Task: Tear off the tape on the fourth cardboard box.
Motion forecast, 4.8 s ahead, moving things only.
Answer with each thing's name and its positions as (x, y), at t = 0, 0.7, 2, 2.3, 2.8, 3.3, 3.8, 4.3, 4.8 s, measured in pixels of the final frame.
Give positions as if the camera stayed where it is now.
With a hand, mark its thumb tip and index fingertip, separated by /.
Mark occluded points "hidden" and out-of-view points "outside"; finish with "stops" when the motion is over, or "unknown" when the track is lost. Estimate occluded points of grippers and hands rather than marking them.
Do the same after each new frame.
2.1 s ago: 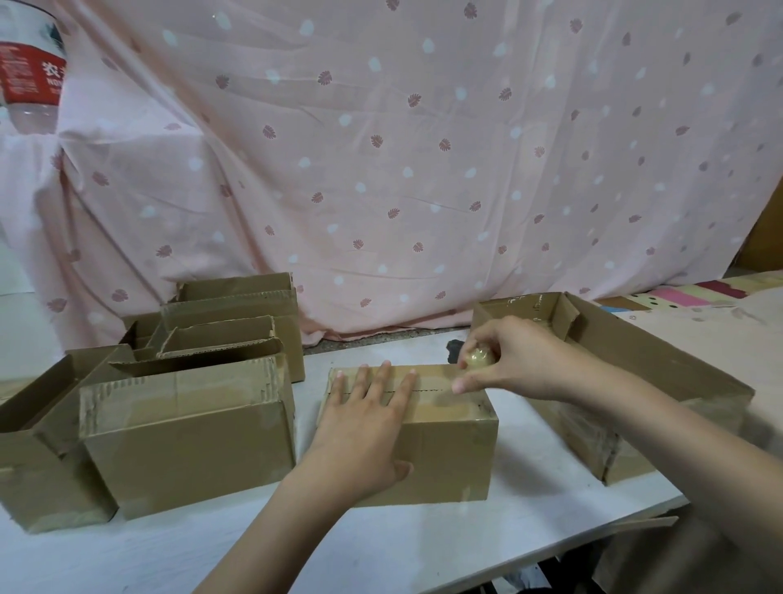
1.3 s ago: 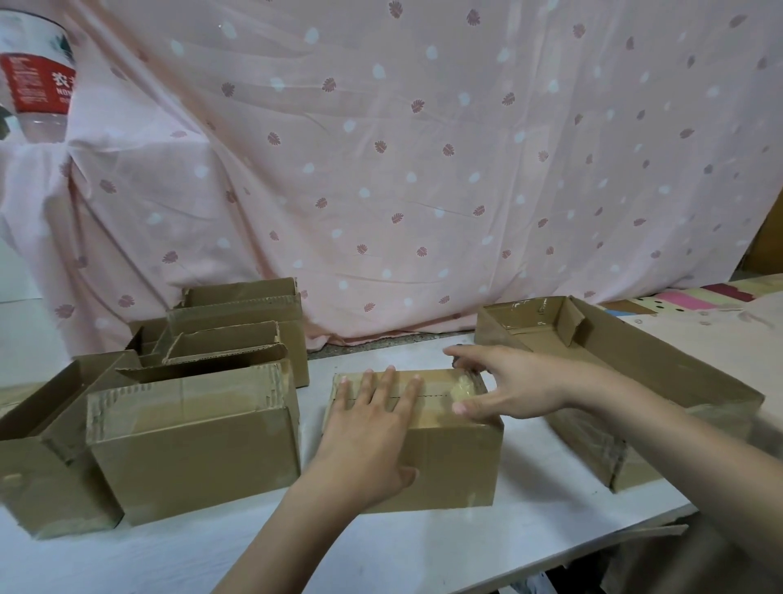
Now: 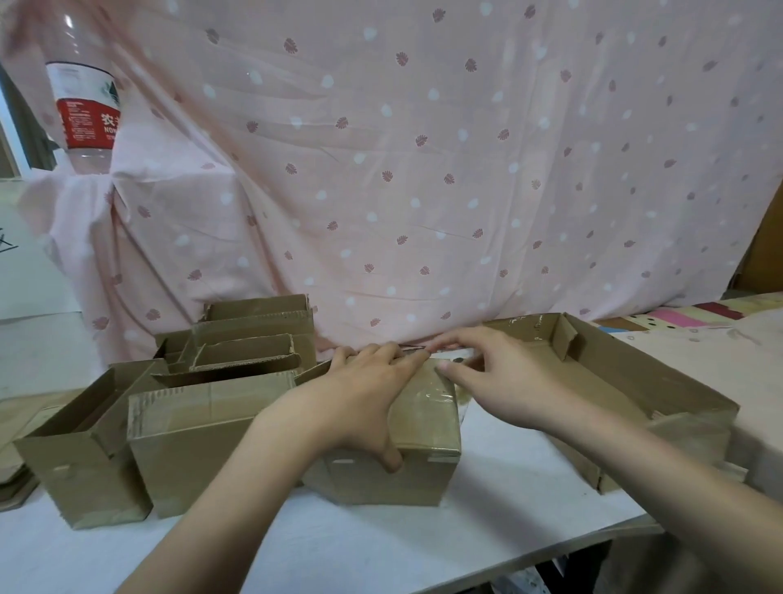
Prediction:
crumpled clear yellowish packing tape: (477, 387) (477, 389) (472, 404) (477, 406) (470, 394) hidden hidden hidden (459, 386)
left hand: (402, 462)/(431, 340) (428, 459)/(446, 345) (424, 461)/(427, 338) (430, 461)/(426, 338) (436, 453)/(412, 336) (435, 447)/(403, 336) stops
right hand: (440, 357)/(427, 343) (458, 372)/(462, 373) (458, 371)/(459, 377) (450, 361)/(432, 346) (433, 402)/(434, 390) (438, 395)/(433, 384) (449, 415)/(453, 408) (440, 401)/(446, 397) (437, 401)/(423, 395)

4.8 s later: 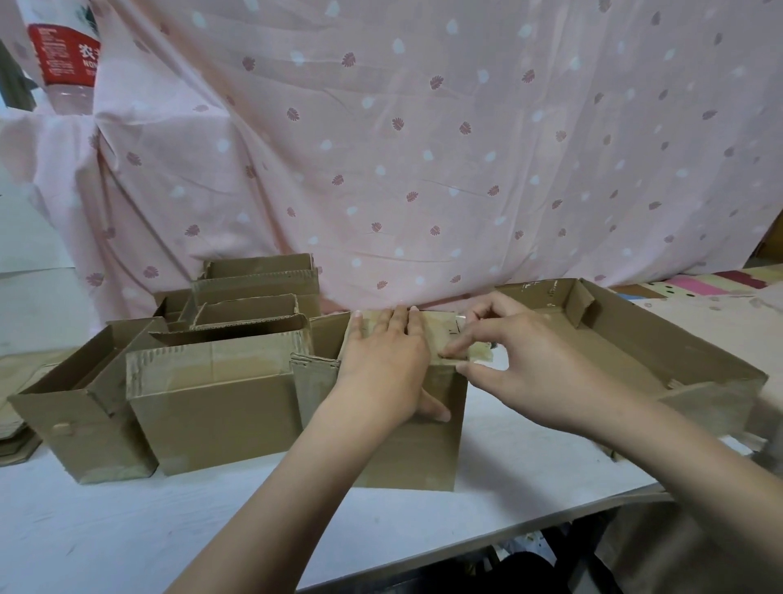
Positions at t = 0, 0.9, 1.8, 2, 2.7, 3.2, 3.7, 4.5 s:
brown cardboard box with notched flaps: (389, 399) (404, 403) (397, 401) (397, 401) (407, 405) (410, 403) (424, 392) (461, 373)
crumpled clear yellowish packing tape: (478, 349) (490, 332) (491, 334) (486, 336) (456, 315) (507, 267) (510, 281) (604, 364)
left hand: (446, 410)/(412, 296) (474, 400)/(437, 305) (467, 361)/(439, 312) (460, 371)/(432, 332) (439, 436)/(442, 306) (415, 415)/(441, 304) (460, 389)/(452, 290) (500, 369)/(491, 286)
right hand: (453, 364)/(439, 357) (523, 319)/(525, 291) (527, 316)/(514, 313) (521, 309)/(516, 296) (452, 327)/(455, 314) (503, 279)/(492, 276) (517, 297)/(504, 265) (615, 363)/(599, 325)

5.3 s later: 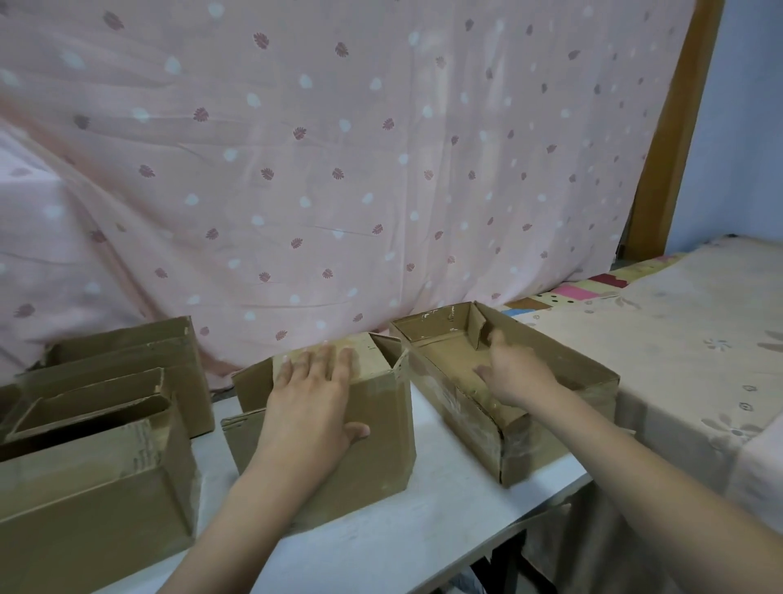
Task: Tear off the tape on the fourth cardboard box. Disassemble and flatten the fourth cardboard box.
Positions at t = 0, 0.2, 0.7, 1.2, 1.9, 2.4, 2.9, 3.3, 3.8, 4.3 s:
brown cardboard box with notched flaps: (330, 431) (323, 430) (284, 435) (315, 399) (318, 431) (324, 468) (336, 464) (342, 496) (311, 442) (295, 445)
left hand: (375, 416)/(349, 337) (369, 416)/(337, 338) (320, 419)/(292, 358) (258, 377)/(215, 341) (256, 411)/(177, 313) (268, 457)/(245, 433) (208, 494)/(243, 472) (211, 432)/(255, 480) (194, 434)/(220, 435) (246, 464)/(230, 416)
right hand: (474, 361)/(496, 342) (429, 323)/(436, 338) (365, 336)/(369, 403) (343, 380)/(328, 358) (355, 370)/(326, 371) (354, 451)/(376, 333) (415, 440)/(399, 438) (407, 391)/(387, 424) (409, 366)/(385, 389) (330, 468)/(348, 375)

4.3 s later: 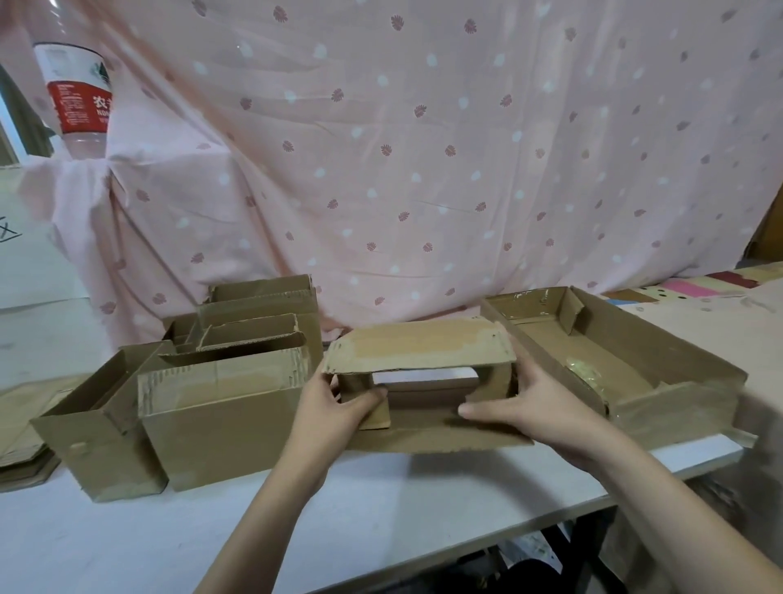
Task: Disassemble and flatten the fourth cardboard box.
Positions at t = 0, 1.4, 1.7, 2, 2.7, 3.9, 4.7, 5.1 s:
brown cardboard box with notched flaps: (423, 382) (444, 440) (442, 434) (437, 438) (418, 418) (417, 420) (429, 431) (432, 387)
left hand: (381, 392)/(369, 351) (414, 447)/(416, 436) (420, 456)/(417, 424) (408, 434)/(398, 407) (409, 415)/(390, 391) (408, 415)/(393, 392) (399, 425)/(391, 401) (381, 414)/(364, 392)
right hand: (456, 404)/(472, 329) (529, 425)/(534, 411) (459, 417)/(456, 395) (464, 435)/(466, 437) (426, 405)/(434, 382) (426, 407)/(437, 380) (475, 400)/(474, 397) (486, 363)/(494, 344)

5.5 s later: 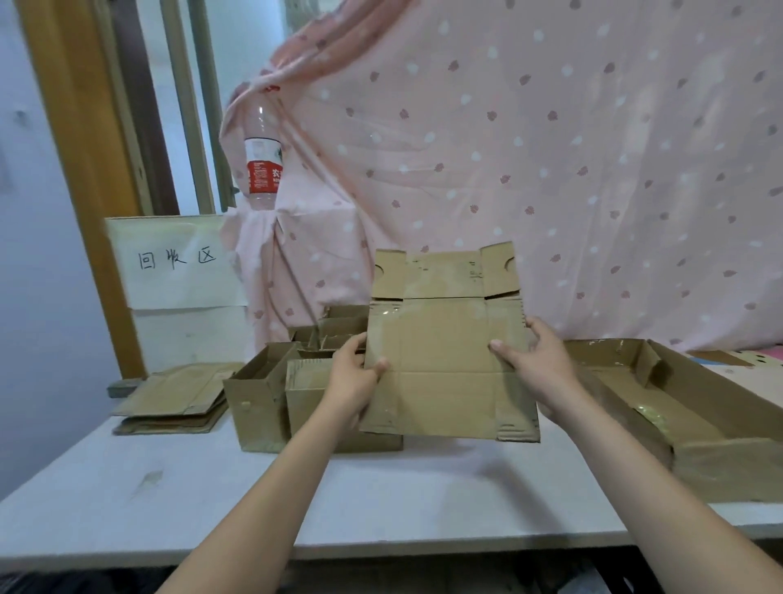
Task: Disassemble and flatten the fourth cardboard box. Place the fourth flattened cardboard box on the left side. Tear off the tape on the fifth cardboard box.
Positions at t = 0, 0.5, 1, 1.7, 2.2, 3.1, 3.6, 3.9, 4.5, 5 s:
brown cardboard box with notched flaps: (448, 345) (240, 319) (132, 372) (177, 413) (173, 414) (163, 397) stops
brown cardboard box with a worn flap: (330, 402) (330, 402) (330, 402) (330, 402) (330, 402) (330, 402) (330, 402) (330, 402) (355, 402) (387, 387)
left hand: (384, 361)/(377, 336) (176, 344)/(157, 326) (66, 391)/(54, 378) (122, 403)/(128, 394) (166, 398)/(175, 385) (157, 346)/(148, 350) (302, 346)/(289, 347) (353, 360)/(342, 351) (382, 359)/(382, 355) (353, 340)/(355, 331)
right hand: (488, 343)/(502, 325) (282, 304)/(296, 293) (179, 361)/(200, 330) (202, 398)/(218, 375) (175, 397)/(196, 382) (196, 339)/(204, 334) (323, 337)/(335, 330) (375, 361)/(390, 343) (393, 417)/(418, 372) (416, 369)/(436, 322)

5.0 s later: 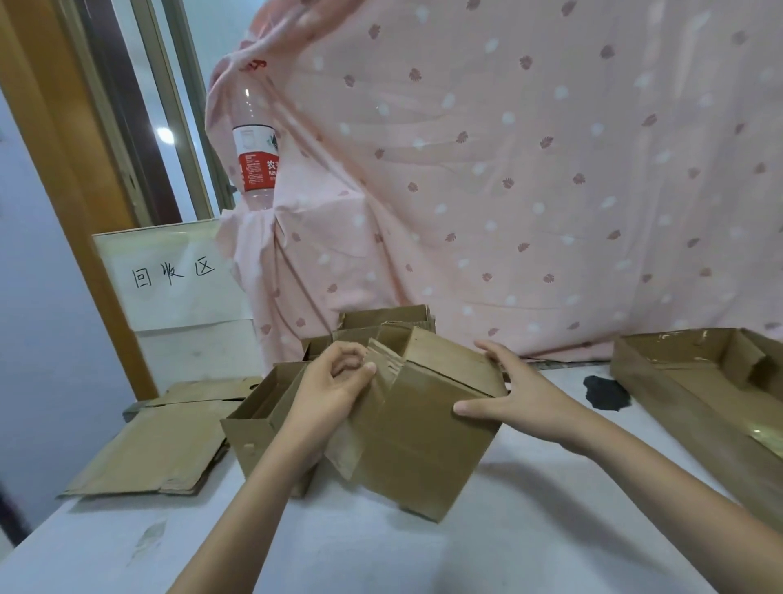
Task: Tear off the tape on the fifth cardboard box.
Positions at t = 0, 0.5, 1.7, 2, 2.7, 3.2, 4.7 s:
brown cardboard box with a worn flap: (416, 419) (415, 454) (419, 459) stops
left hand: (369, 369)/(370, 358) (458, 377)/(449, 353) (485, 455)/(460, 353) stops
right hand: (452, 406)/(473, 335) (469, 359)/(453, 348) (470, 369)/(477, 378) (468, 376)/(463, 376) (473, 381)/(452, 350) (480, 380)/(476, 388) (479, 401)/(475, 406)

